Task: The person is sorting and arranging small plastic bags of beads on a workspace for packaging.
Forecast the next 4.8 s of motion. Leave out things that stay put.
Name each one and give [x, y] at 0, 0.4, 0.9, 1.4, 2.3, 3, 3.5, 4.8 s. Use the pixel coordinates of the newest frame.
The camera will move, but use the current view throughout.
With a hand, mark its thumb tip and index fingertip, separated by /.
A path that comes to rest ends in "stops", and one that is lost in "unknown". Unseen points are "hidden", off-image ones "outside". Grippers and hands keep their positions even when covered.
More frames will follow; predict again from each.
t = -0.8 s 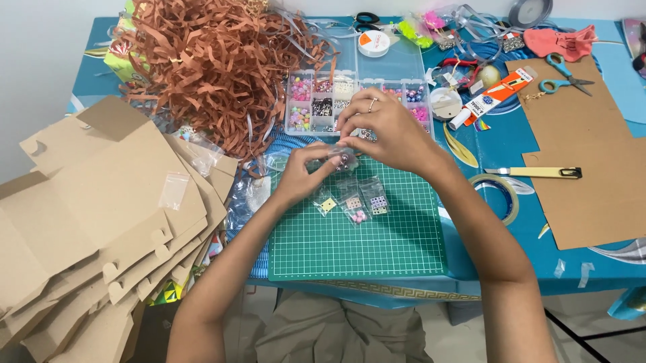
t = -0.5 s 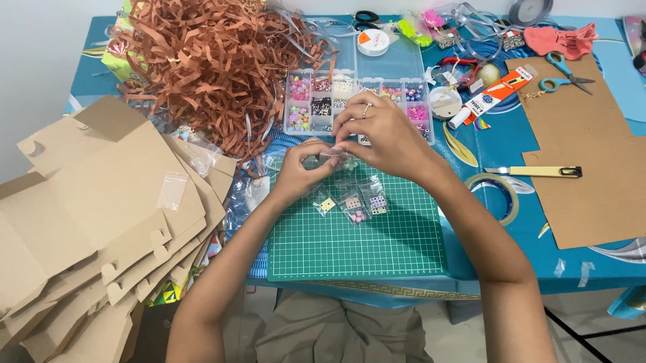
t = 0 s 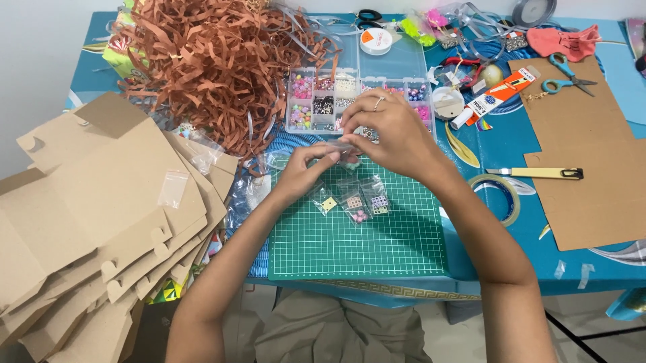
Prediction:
small clear bag of pink and purple beads: [346, 154] [349, 157] [344, 158] [338, 163] [355, 199] stops
small empty clear zip bag: hidden hidden hidden hidden [309, 157] [328, 143] [332, 144] [336, 155]
left hand: [342, 154]/[352, 150] [348, 154]/[356, 166] [343, 154]/[347, 146] [341, 151]/[340, 152] [284, 123]/[318, 134] [335, 161]/[328, 120] [336, 157]/[327, 128] [343, 163]/[342, 145]
right hand: [345, 139]/[349, 138] [348, 137]/[352, 137] [348, 141]/[351, 142] [347, 150]/[352, 152] [328, 162]/[328, 153] [335, 141]/[330, 152] [349, 129]/[335, 132] [351, 145]/[344, 149]

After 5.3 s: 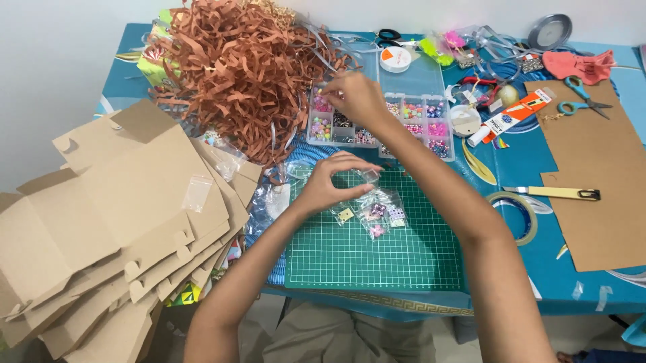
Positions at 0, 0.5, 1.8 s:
small empty clear zip bag: [366, 178] [339, 152] [361, 181]
left hand: [372, 186]/[379, 170] [335, 144]/[345, 135] [366, 196]/[372, 180]

